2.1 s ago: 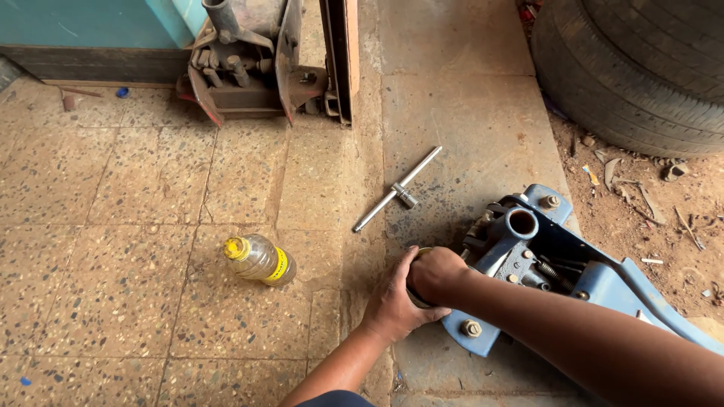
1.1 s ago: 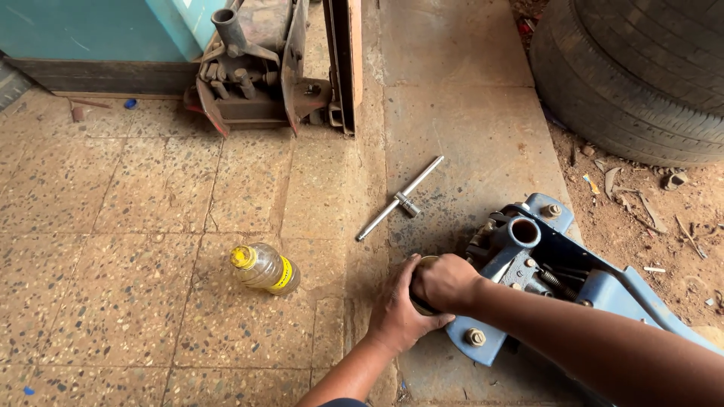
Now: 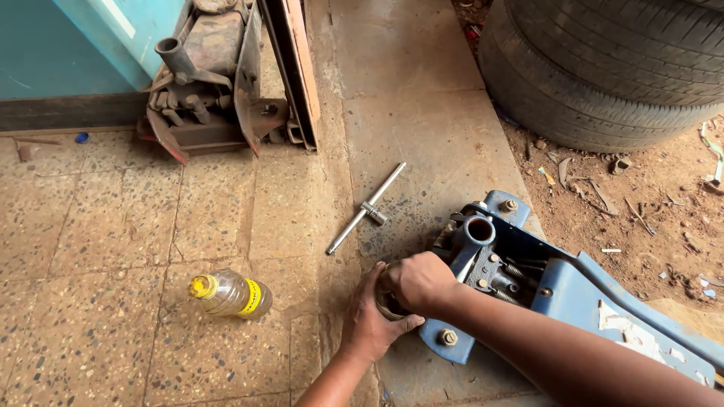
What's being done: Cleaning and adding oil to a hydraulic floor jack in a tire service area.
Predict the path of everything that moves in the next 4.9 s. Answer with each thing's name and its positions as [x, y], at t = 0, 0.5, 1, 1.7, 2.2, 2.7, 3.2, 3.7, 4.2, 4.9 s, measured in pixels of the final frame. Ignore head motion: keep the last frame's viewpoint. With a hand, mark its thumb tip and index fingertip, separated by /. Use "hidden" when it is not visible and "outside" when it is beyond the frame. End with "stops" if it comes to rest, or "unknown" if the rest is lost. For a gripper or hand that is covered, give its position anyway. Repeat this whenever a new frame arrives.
clear plastic bottle with yellow cap and label: [231, 294] [231, 294] [231, 294] [231, 294] [242, 290] [262, 184] [241, 154] stops
small cleaning brush with pale bristles: hidden [415, 225] [430, 235] [427, 228] [449, 217] [459, 221] [461, 195] [463, 212] [469, 215] [476, 219]
left hand: [423, 322]/[378, 261] [358, 318]/[331, 265] [332, 299]/[322, 305] [341, 271]/[334, 271] [239, 288]/[232, 267] [259, 176]/[254, 166] [367, 168]/[352, 159] [430, 234]/[441, 216] [428, 285]/[428, 275] [404, 243]/[395, 230]
right hand: [397, 288]/[404, 291] [426, 222]/[405, 207] [438, 214]/[415, 217] [439, 214]/[412, 211] [460, 195]/[433, 198] [473, 200]/[441, 209] [466, 184]/[438, 189] [476, 195]/[443, 214] [464, 225]/[436, 242] [483, 211]/[457, 216]

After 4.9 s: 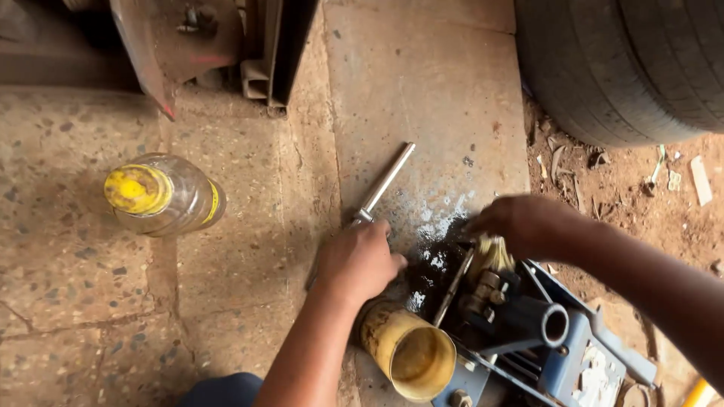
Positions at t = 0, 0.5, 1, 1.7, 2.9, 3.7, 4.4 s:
chrome T-handle socket wrench: [364, 215] [371, 215] [296, 183] stops
yellowish plastic cup: [412, 354] [412, 354] [412, 354] [462, 390] [460, 274] [456, 265] [445, 269]
small cleaning brush with pale bristles: [490, 251] [484, 332] [508, 281] [494, 295] [540, 313] [541, 306] [520, 251]
left hand: [407, 278]/[387, 249] [365, 232]/[357, 230] [365, 219]/[359, 203] [448, 391]/[436, 370] [432, 252]/[424, 249] [423, 242]/[418, 225] [432, 253]/[424, 250]
right hand: [502, 245]/[464, 239] [492, 302]/[466, 311] [514, 275]/[482, 280] [506, 290]/[472, 287] [555, 303]/[513, 309] [547, 300]/[509, 299] [540, 263]/[525, 242]

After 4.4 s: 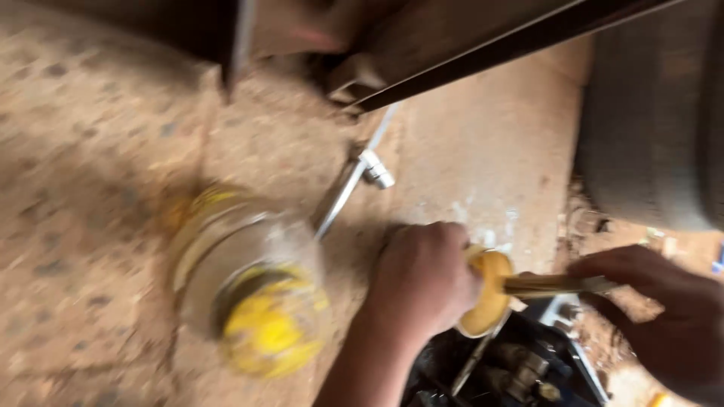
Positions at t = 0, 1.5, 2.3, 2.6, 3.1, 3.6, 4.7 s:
yellowish plastic cup: [485, 293] [497, 293] [472, 286] [484, 294] [491, 296] [490, 297] [484, 297]
small cleaning brush with pale bristles: [549, 286] [523, 353] [498, 348] hidden hidden hidden [623, 385]
left hand: [473, 272]/[460, 265] [471, 274]/[467, 265] [468, 265]/[456, 242] [466, 267]/[460, 262] [478, 268]/[469, 256] [475, 266]/[468, 258] [465, 269]/[458, 242]
right hand: [567, 303]/[557, 278] [523, 318]/[493, 319] [512, 329]/[497, 324] [523, 340]/[499, 336] [531, 329]/[504, 320] [516, 332]/[505, 319] [600, 387]/[597, 360]

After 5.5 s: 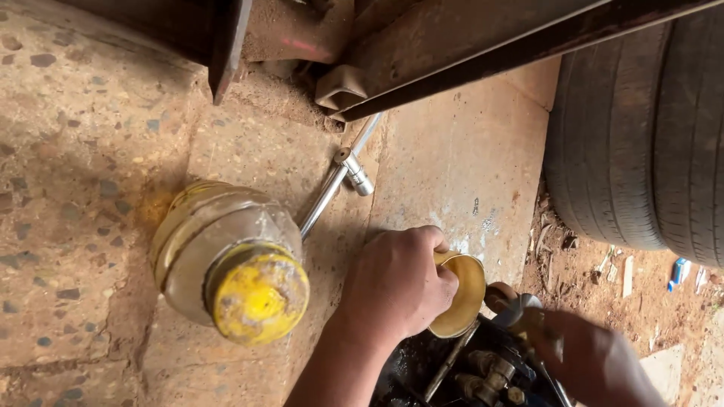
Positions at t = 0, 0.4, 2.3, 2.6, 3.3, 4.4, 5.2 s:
yellowish plastic cup: [458, 294] [455, 292] [448, 280] [443, 289] [433, 300] [424, 295] [433, 296]
small cleaning brush with pale bristles: [529, 322] [522, 321] hidden hidden hidden hidden [443, 376]
left hand: [444, 274]/[433, 248] [442, 271]/[430, 249] [429, 260]/[431, 232] [428, 262]/[426, 232] [417, 277]/[426, 261] [426, 273]/[416, 253] [437, 276]/[430, 248]

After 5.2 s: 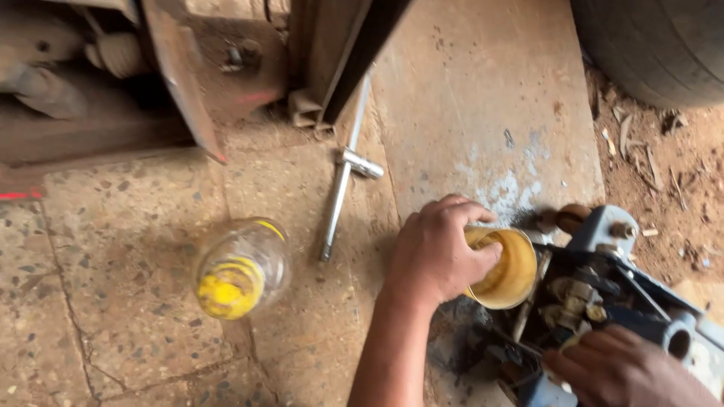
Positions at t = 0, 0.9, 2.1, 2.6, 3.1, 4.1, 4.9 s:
yellowish plastic cup: [500, 268] [529, 269] [586, 305] [674, 384] [674, 384] [674, 384] [474, 217]
small cleaning brush with pale bristles: [569, 350] hidden outside outside [618, 378] [556, 294] hidden
left hand: [501, 247]/[489, 221] [521, 239]/[515, 223] [571, 275]/[568, 257] [659, 340]/[638, 273] outside/[654, 279] [546, 229]/[490, 134] [459, 194]/[473, 176]
right hand: [571, 382]/[553, 359] [589, 384]/[565, 355] outside outside outside [574, 313]/[564, 295] [565, 308]/[540, 295]

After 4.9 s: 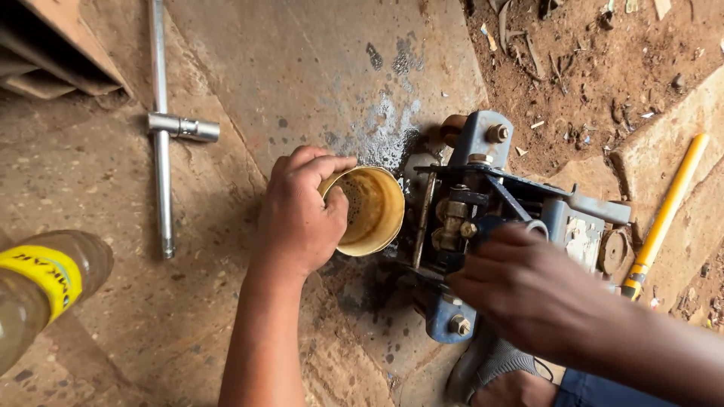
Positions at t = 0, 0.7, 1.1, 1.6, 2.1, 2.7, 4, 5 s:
yellowish plastic cup: [362, 210] [355, 204] [359, 204] [353, 204] [347, 198] [343, 184] [344, 173] [340, 175]
small cleaning brush with pale bristles: hidden hidden [453, 185] [448, 171] [435, 173] [410, 248] [433, 107] [447, 244]
left hand: [336, 188]/[348, 160] [332, 176]/[342, 155] [332, 175]/[341, 156] [326, 174]/[335, 155] [319, 167]/[329, 149] [312, 151]/[319, 137] [315, 149]/[313, 128] [309, 158]/[318, 132]
right hand: [476, 293]/[449, 281] [450, 275]/[423, 281] [471, 168]/[446, 180] [446, 157]/[416, 161] [431, 170]/[409, 170] [407, 223]/[405, 222] [414, 126]/[438, 116] [451, 242]/[439, 220]

